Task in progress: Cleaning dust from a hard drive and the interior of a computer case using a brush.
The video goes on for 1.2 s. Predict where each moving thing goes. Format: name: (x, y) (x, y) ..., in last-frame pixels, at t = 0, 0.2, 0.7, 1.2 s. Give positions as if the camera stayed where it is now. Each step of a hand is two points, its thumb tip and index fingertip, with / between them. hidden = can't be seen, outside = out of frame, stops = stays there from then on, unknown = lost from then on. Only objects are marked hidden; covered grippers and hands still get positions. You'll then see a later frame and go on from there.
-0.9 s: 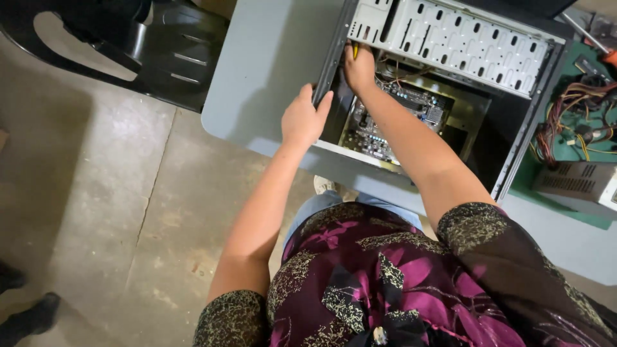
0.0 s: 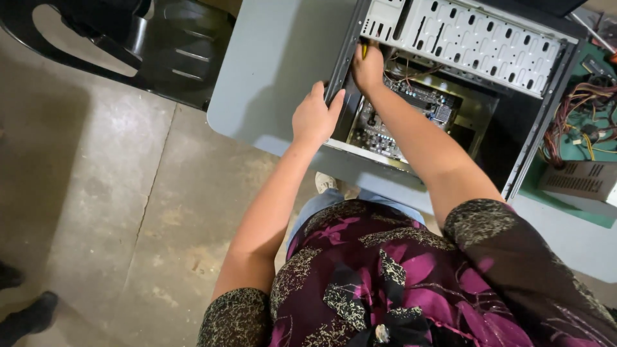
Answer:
small yellow-handled brush: (364, 51) (356, 82) (357, 78) (351, 73)
right hand: (358, 45)/(359, 51) (351, 73)/(353, 64) (352, 72)/(353, 66) (349, 73)/(357, 56)

